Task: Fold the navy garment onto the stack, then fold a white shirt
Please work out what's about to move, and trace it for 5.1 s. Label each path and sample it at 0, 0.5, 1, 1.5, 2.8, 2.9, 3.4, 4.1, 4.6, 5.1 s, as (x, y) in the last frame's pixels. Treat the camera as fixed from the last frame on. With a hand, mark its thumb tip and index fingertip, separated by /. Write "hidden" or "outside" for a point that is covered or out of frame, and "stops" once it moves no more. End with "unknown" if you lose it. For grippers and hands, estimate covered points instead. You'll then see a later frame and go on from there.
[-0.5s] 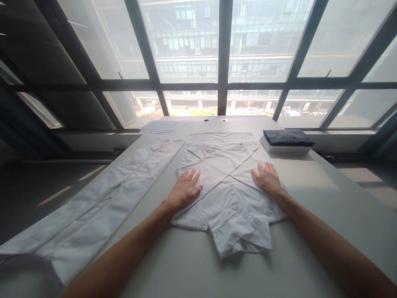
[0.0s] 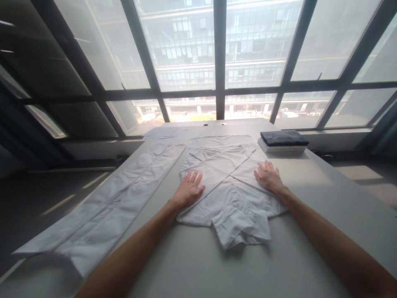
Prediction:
left hand: (202, 186)/(202, 176) (210, 187)/(212, 176) (213, 192)/(213, 181) (196, 175)/(198, 164) (198, 191)/(204, 186) (199, 194)/(205, 188) (215, 228)/(223, 210) (219, 204)/(210, 213) (215, 202)/(216, 187) (226, 216)/(234, 199)
right hand: (256, 171)/(259, 164) (254, 168)/(257, 159) (253, 171)/(255, 164) (252, 173)/(251, 168) (266, 181)/(259, 178) (265, 181)/(258, 178) (269, 208)/(262, 206) (260, 205)/(264, 209) (258, 200)/(270, 207) (250, 208)/(239, 196)

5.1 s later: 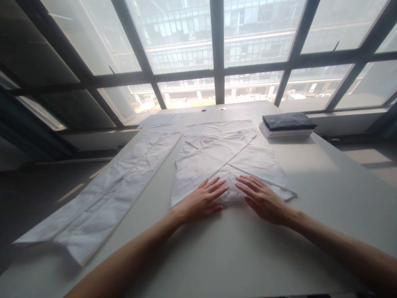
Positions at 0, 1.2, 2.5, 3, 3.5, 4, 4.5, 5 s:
white shirt with sleeves folded across: (225, 166) (225, 166) (225, 166) (231, 166) (234, 170) (231, 170) (254, 183) (251, 184)
left hand: (221, 205)/(230, 189) (222, 213)/(225, 185) (226, 224)/(233, 195) (223, 210)/(231, 192) (188, 164)/(192, 162) (188, 158)/(190, 157) (198, 200)/(204, 194) (192, 217)/(203, 206)
right hand: (247, 198)/(235, 185) (238, 215)/(229, 192) (244, 202)/(239, 197) (246, 198)/(250, 201) (262, 191)/(267, 201) (252, 208)/(255, 209) (306, 204)/(303, 202) (307, 196)/(298, 185)

